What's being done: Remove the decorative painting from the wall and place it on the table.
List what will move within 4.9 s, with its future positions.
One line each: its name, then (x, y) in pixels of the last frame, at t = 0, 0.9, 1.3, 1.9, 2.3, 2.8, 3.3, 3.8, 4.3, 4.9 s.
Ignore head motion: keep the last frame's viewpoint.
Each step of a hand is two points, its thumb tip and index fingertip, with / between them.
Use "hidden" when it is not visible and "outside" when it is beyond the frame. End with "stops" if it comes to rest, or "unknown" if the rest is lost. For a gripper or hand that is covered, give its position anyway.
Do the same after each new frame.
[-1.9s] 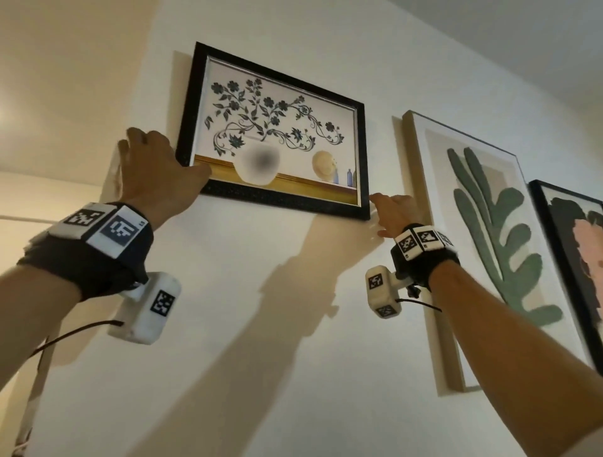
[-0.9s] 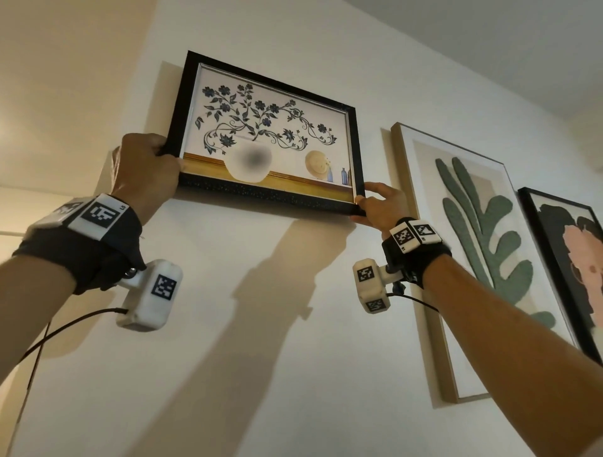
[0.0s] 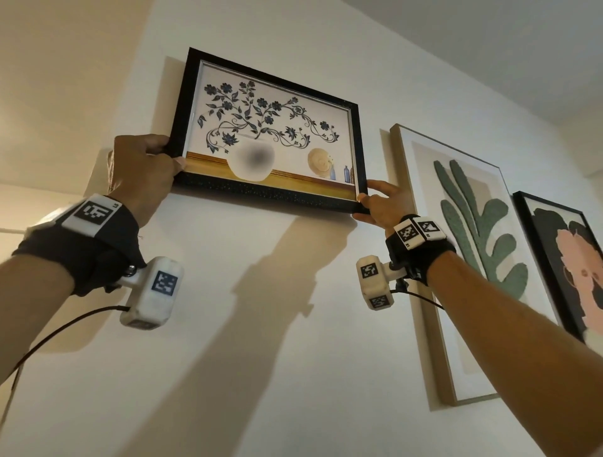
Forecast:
small black-framed floral vase painting: (272, 133) (272, 130) (268, 125) (275, 110) (294, 100) (297, 87) (288, 85) (265, 112) (267, 105) (296, 139)
left hand: (181, 154)/(166, 134) (184, 149)/(169, 128) (180, 141)/(167, 119) (205, 100)/(194, 102) (202, 49)/(192, 63) (193, 14)/(167, 33) (188, 18)/(186, 41) (188, 91)/(188, 98) (193, 83)/(188, 89) (227, 145)/(233, 137)
right hand: (360, 196)/(362, 183) (361, 196)/(363, 183) (354, 189)/(356, 181) (379, 166)/(381, 164) (397, 134)/(395, 134) (403, 120)/(401, 120) (403, 122)/(402, 120) (388, 148)/(382, 157) (398, 155)/(390, 151) (429, 182)/(433, 176)

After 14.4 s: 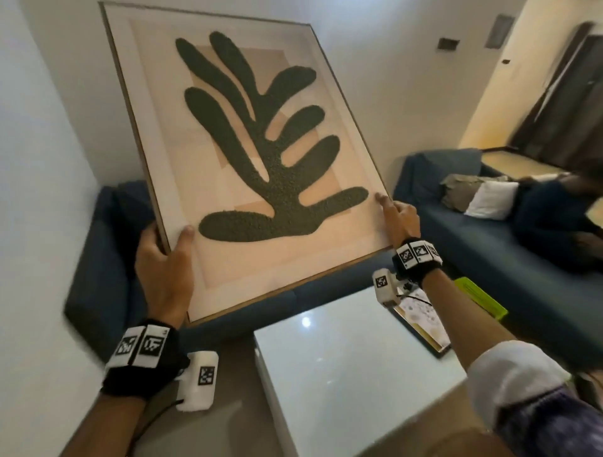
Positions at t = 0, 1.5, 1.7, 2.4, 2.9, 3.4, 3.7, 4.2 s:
large green leaf painting: (259, 160) (391, 328) (390, 336) (383, 344) (378, 349) (375, 346) (376, 345) (380, 339)
left hand: (189, 226)/(174, 217) (360, 367)/(347, 368) (364, 374)/(352, 376) (370, 382)/(357, 387) (361, 389)/(353, 395) (365, 392)/(356, 393) (367, 391)/(358, 393) (363, 378)/(355, 378)
right hand: (381, 193)/(378, 214) (458, 335)/(469, 354) (453, 341)/(463, 355) (437, 344)/(444, 354) (432, 356)/(437, 359) (432, 356)/(437, 356) (432, 355)/(437, 353) (413, 351)/(411, 351)

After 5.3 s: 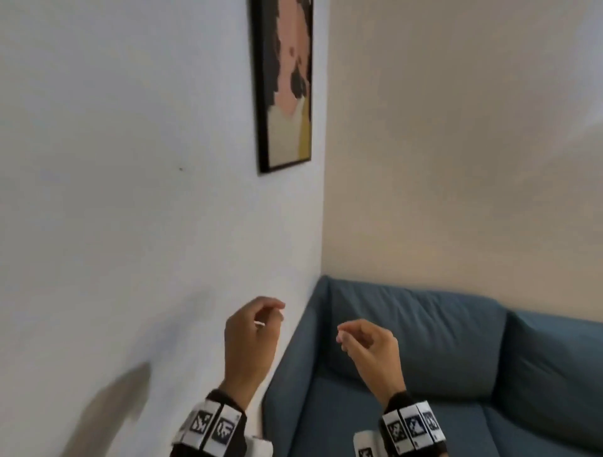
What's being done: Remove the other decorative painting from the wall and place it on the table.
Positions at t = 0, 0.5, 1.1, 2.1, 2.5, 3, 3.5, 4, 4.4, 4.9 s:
black-framed painting of two women: (285, 75) (285, 75) (299, 72) (300, 70) (302, 58) (330, 113) (410, 271) outside outside outside
left hand: (276, 317)/(288, 314) (277, 158)/(264, 144) (287, 157)/(269, 127) (292, 114)/(272, 86) (280, 101)/(259, 74) (287, 158)/(263, 130) (320, 320)/(298, 281) outside outside outside
right hand: (343, 339)/(338, 336) (314, 165)/(311, 168) (313, 129)/(313, 140) (323, 131)/(317, 139) (338, 124)/(333, 135) (400, 182)/(395, 194) (577, 372)/(563, 403) outside unknown

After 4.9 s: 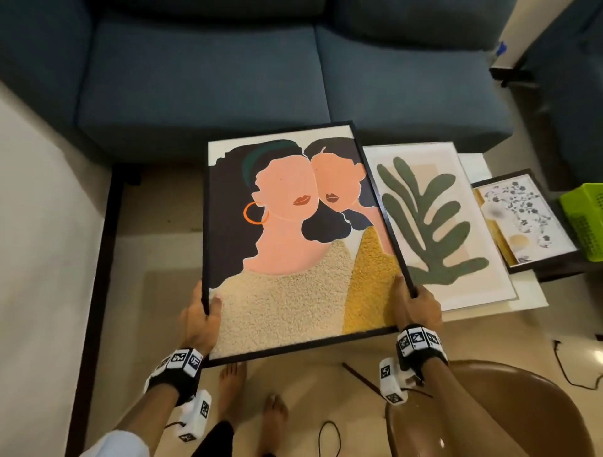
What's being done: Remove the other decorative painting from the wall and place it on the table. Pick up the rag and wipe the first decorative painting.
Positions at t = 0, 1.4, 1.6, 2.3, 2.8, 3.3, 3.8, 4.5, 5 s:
black-framed painting of two women: (297, 240) (292, 248) (286, 247) (277, 247) (277, 247) (277, 247) (277, 247) (277, 247) hidden
purple checkered rag: outside outside outside outside outside outside outside outside (598, 230)
left hand: (216, 295)/(210, 282) (235, 307)/(221, 290) (232, 305)/(220, 290) (267, 302)/(261, 295) (346, 296)/(354, 291) (453, 246)/(463, 246) (543, 214)/(536, 219) (562, 221)/(567, 221) (554, 268)/(547, 255)
right hand: (402, 275)/(404, 294) (379, 297)/(384, 300) (377, 302)/(383, 300) (399, 302)/(394, 300) (475, 280)/(468, 277) (600, 246)/(590, 241) outside outside (594, 239)/outside

